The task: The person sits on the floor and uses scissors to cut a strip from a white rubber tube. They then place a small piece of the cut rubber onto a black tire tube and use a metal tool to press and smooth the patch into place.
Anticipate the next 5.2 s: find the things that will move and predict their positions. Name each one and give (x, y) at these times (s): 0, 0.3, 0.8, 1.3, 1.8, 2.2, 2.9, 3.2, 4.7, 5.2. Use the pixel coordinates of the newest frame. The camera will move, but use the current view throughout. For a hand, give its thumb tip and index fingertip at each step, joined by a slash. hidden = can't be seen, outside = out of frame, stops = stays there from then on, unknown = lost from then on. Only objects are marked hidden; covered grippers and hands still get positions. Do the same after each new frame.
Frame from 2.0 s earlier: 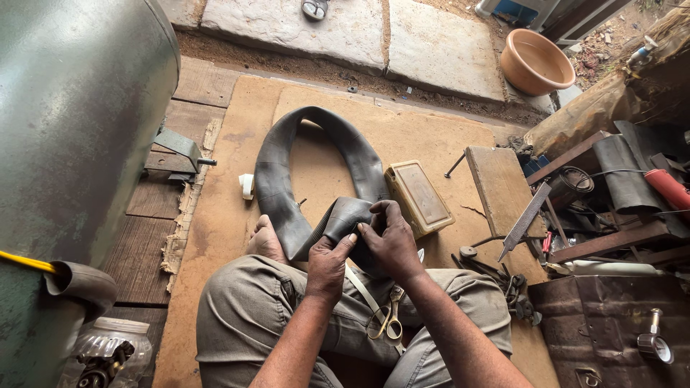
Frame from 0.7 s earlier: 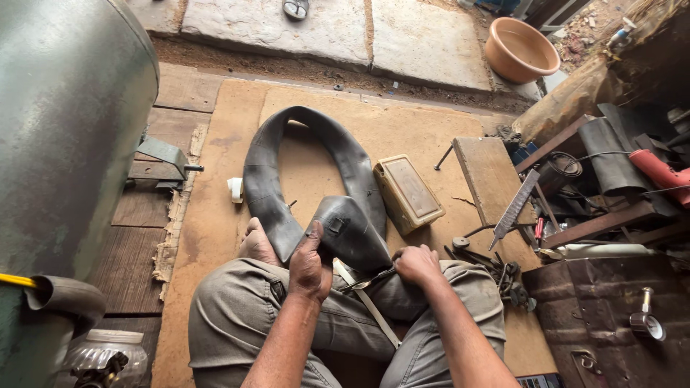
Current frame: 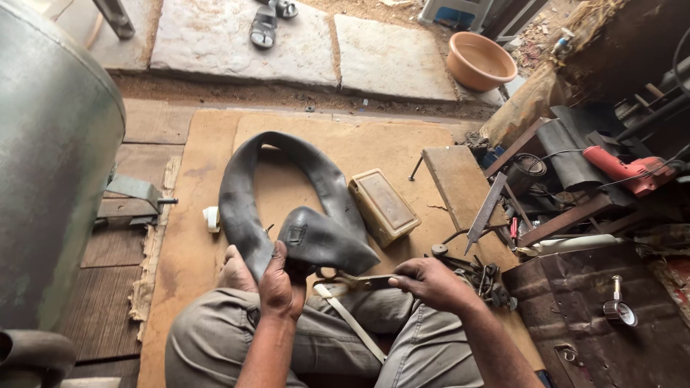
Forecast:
black rubber inner tube: (306, 228) (292, 222) (284, 206) (289, 232) (286, 262) (293, 261) stops
brass-handled scissors: (358, 281) (349, 297) (389, 277) (343, 267) (379, 269) (355, 330) (346, 309) (352, 309) (351, 318) (355, 312)
left hand: (276, 242)/(294, 230) (249, 228)/(264, 220) (263, 218)/(267, 205) (262, 235)/(280, 229) (270, 270)/(284, 260) (307, 282)/(301, 266) (304, 283)/(301, 273) (305, 284)/(300, 272) (300, 292)/(303, 276) (303, 295)/(308, 280)
right hand: (392, 285)/(397, 282) (395, 298)/(388, 296) (424, 259)/(420, 259) (370, 257)/(368, 254) (385, 242)/(376, 243) (322, 288)/(326, 275) (319, 282)/(326, 294) (317, 281)/(324, 294) (317, 282)/(324, 301) (311, 289)/(322, 295)

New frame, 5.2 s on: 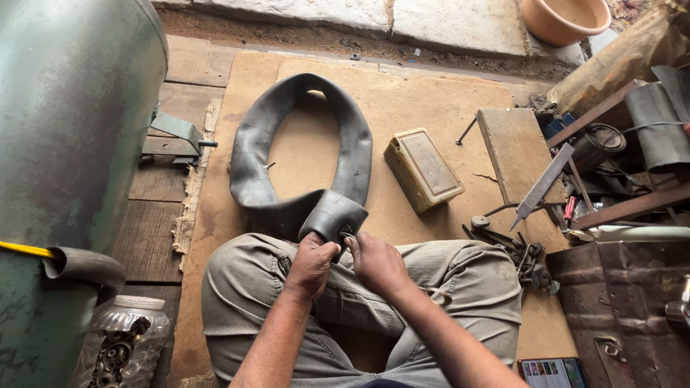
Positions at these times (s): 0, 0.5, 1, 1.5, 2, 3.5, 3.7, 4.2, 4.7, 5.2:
brass-handled scissors: (388, 269) (389, 264) (391, 262) (401, 268) (392, 262) (374, 276) (377, 275) (390, 268) (380, 285) (385, 264)
left hand: (338, 246)/(344, 232) (335, 242)/(340, 228) (330, 242)/(337, 227) (337, 239)/(341, 235) (330, 236)/(333, 233) (330, 239)/(331, 214) (330, 236)/(330, 218) (334, 240)/(336, 229) stops
right hand: (347, 241)/(356, 248) (345, 238)/(353, 245) (350, 234)/(358, 240) (345, 238)/(358, 245) (350, 237)/(361, 244) (346, 231)/(350, 249) (350, 228)/(350, 243) (355, 234)/(361, 249) (350, 231)/(350, 250) (350, 228)/(355, 246)

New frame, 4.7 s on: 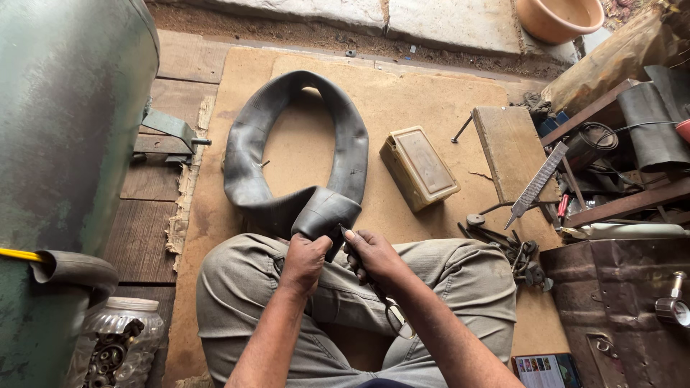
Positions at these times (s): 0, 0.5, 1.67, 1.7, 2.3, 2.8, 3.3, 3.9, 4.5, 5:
brass-handled scissors: (377, 287) (382, 265) (387, 267) stops
left hand: (330, 242)/(336, 238) (331, 242)/(335, 236) (334, 243)/(338, 238) (334, 243)/(337, 236) (339, 243)/(342, 242) (320, 219)/(334, 219) (319, 222)/(330, 225) (308, 218)/(325, 218) (308, 216)/(327, 211) (306, 218)/(323, 217)
right hand: (348, 232)/(347, 251) (348, 229)/(353, 247) (355, 227)/(360, 246) (355, 227)/(361, 246) (343, 232)/(354, 242) (345, 233)/(355, 248) (336, 238)/(349, 241) (337, 239)/(347, 243) (342, 235)/(353, 242) (337, 243)/(348, 244)

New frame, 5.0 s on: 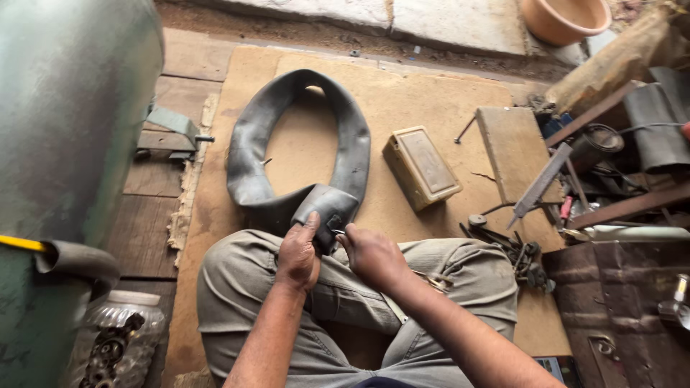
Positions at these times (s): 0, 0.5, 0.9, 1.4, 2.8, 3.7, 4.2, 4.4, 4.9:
brass-handled scissors: (392, 264) (393, 266) (388, 260) (379, 262) (407, 258) (403, 255) (405, 262) stops
white rubber strip: (395, 308) (395, 308) (395, 308) (395, 308) (395, 308) (366, 253) (445, 171) (411, 172) (440, 123)
left hand: (310, 213)/(327, 213) (312, 212)/(325, 210) (309, 211)/(324, 210) (328, 221)/(330, 209) (307, 206)/(319, 199) (302, 210)/(313, 204) (304, 212)/(316, 206) stops
right hand: (340, 238)/(350, 239) (338, 235)/(351, 239) (347, 226)/(357, 236) (348, 222)/(352, 240) (388, 215)/(394, 223) (364, 277)/(374, 261) (430, 171)/(433, 169) (399, 180)/(400, 178) (440, 153)/(443, 148)

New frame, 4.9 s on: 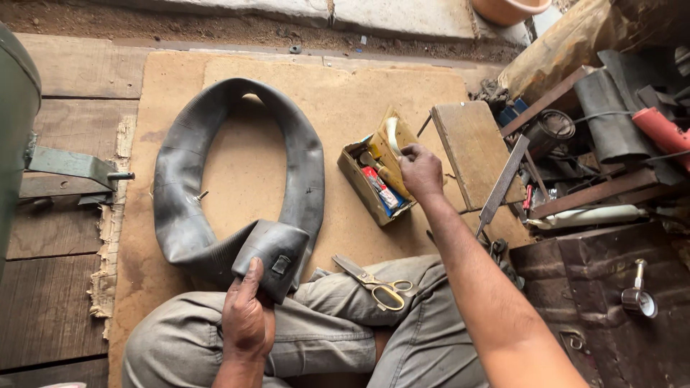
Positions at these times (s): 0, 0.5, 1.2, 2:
brass-handled scissors: (372, 285) (372, 285) (359, 273) (338, 300)
left hand: (250, 260)/(264, 247) (249, 259)/(264, 247) (239, 263)/(261, 251) (267, 262)/(285, 264)
right hand: (399, 158)/(402, 152) (420, 150)/(419, 144) (346, 264)/(347, 249) (309, 285)/(314, 283)

